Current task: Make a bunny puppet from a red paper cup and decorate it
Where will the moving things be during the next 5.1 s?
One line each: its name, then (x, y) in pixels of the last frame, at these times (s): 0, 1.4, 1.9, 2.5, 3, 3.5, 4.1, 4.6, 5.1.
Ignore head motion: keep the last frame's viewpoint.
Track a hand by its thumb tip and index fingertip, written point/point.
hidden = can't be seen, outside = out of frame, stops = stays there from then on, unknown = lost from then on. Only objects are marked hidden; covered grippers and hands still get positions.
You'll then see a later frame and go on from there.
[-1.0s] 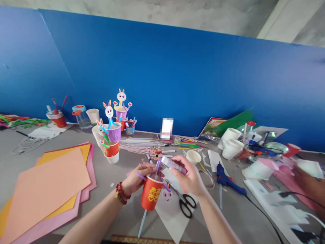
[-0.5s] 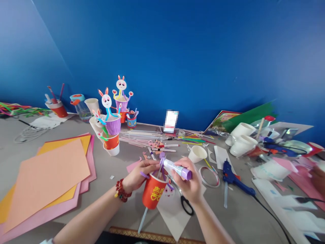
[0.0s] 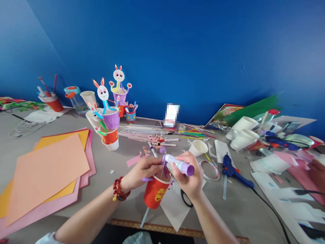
red paper cup with purple straws: (156, 191) (158, 198) (157, 197) (159, 198) (160, 198) (159, 198) (160, 198) (155, 188) (152, 185)
purple glue stick: (179, 165) (180, 169) (182, 169) (183, 167) (182, 170) (182, 170) (184, 166) (200, 148) (178, 151)
left hand: (165, 167)/(173, 167) (168, 168)/(175, 169) (168, 168)/(175, 169) (168, 169)/(175, 168) (169, 170)/(177, 169) (168, 169)/(176, 169) (168, 169)/(174, 167) (160, 160)/(165, 156) (158, 158)/(160, 158)
right hand: (174, 163)/(176, 162) (174, 166)/(175, 165) (175, 166)/(177, 165) (176, 166)/(178, 165) (173, 167)/(176, 166) (173, 168)/(176, 167) (174, 165)/(177, 164) (197, 147)/(194, 147) (174, 152)/(176, 144)

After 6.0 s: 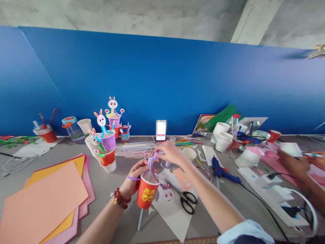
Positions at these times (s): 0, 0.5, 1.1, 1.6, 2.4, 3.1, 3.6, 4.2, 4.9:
red paper cup with purple straws: (147, 192) (148, 190) (148, 190) (148, 192) (146, 188) (149, 191) (152, 197) stops
purple glue stick cap: (156, 156) (171, 150) (170, 154) stops
paper bunny face cutout: (168, 195) (168, 195) (168, 195) (168, 195) (168, 195) (173, 187) (161, 160) (159, 161) (159, 161)
left hand: (150, 167)/(150, 165) (150, 166)/(150, 165) (150, 166)/(149, 165) (151, 167)/(150, 166) (148, 165)/(149, 165) (150, 167)/(151, 165) (155, 171)/(156, 169) (156, 171)/(157, 170) (156, 172)/(160, 168)
right hand: (158, 154)/(156, 153) (173, 149)/(170, 148) (173, 153)/(170, 151) (173, 156)/(170, 154) (172, 187)/(175, 186) (174, 189)/(175, 187) (162, 158)/(164, 162) (160, 160)/(163, 163) (160, 161)/(162, 163)

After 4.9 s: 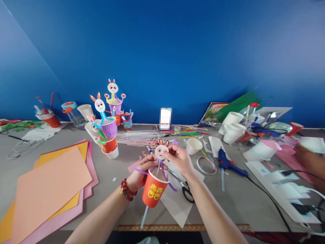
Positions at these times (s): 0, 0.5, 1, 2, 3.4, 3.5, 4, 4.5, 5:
red paper cup with purple straws: (154, 189) (155, 189) (156, 187) (156, 187) (157, 187) (159, 184) (164, 180) stops
paper bunny face cutout: (161, 152) (161, 151) (161, 150) (161, 151) (165, 151) (167, 149) (175, 147) (175, 147) (173, 145)
left hand: (159, 163)/(162, 159) (158, 162)/(162, 158) (159, 161)/(160, 159) (159, 162)/(161, 158) (155, 155)/(163, 161) (150, 151)/(164, 160) (154, 160)/(164, 154) (166, 180)/(165, 154) (168, 179)/(164, 153)
right hand: (163, 152)/(165, 154) (163, 151)/(164, 151) (162, 154)/(164, 153) (163, 152)/(165, 154) (161, 153)/(161, 153) (163, 152)/(163, 150) (170, 148)/(170, 147) (170, 148)/(170, 147) (171, 148)/(168, 149)

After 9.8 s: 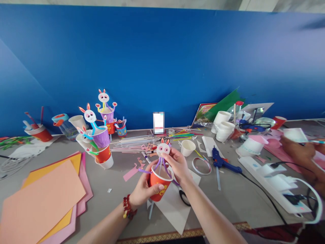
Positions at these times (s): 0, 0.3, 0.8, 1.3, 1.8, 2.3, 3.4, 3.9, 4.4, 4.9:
red paper cup with purple straws: (160, 183) (160, 183) (160, 184) (160, 184) (155, 178) (152, 174) (148, 172) (148, 172) stops
paper bunny face cutout: (163, 150) (162, 150) (163, 150) (163, 150) (153, 146) (149, 144) (149, 143) (150, 143) (151, 144) (153, 145)
left hand: (162, 186)/(158, 158) (162, 186)/(158, 158) (163, 186)/(159, 159) (162, 185)/(158, 159) (155, 182)/(153, 156) (153, 179)/(151, 155) (149, 174)/(146, 152) (148, 175)/(147, 153) (149, 173)/(150, 153) (151, 175)/(151, 155)
right hand: (162, 153)/(160, 151) (163, 152)/(160, 150) (162, 153)/(160, 149) (167, 148)/(162, 151) (170, 150)/(161, 152) (173, 157)/(160, 151) (164, 168)/(163, 168) (165, 167)/(165, 169) (167, 170)/(165, 165) (167, 170)/(160, 163)

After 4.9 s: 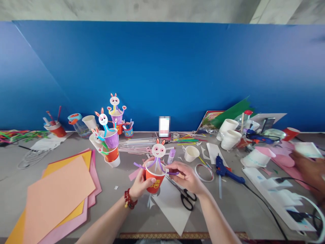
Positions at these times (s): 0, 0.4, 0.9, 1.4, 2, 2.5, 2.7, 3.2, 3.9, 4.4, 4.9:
red paper cup with purple straws: (154, 178) (155, 178) (156, 178) (155, 178) (158, 179) (154, 178) (154, 177) (156, 178) (157, 165) (149, 166) (132, 160)
paper bunny face cutout: (158, 150) (159, 150) (156, 149) (156, 149) (160, 150) (157, 147) (158, 147) (168, 153) (183, 151) (178, 157) (164, 165)
left hand: (156, 178)/(156, 159) (156, 180)/(157, 160) (156, 181)/(156, 159) (156, 180)/(154, 159) (159, 182)/(156, 160) (152, 176)/(153, 158) (152, 176)/(153, 157) (157, 182)/(158, 161) (150, 180)/(146, 161) (152, 177)/(151, 163) (129, 165)/(140, 156)
right hand: (171, 176)/(165, 169) (172, 174)/(165, 170) (171, 176)/(166, 168) (174, 175)/(169, 165) (169, 176)/(167, 162) (167, 181)/(164, 167) (169, 178)/(164, 167) (165, 183)/(165, 162) (169, 171)/(170, 157) (162, 173)/(162, 161) (185, 202)/(186, 200)

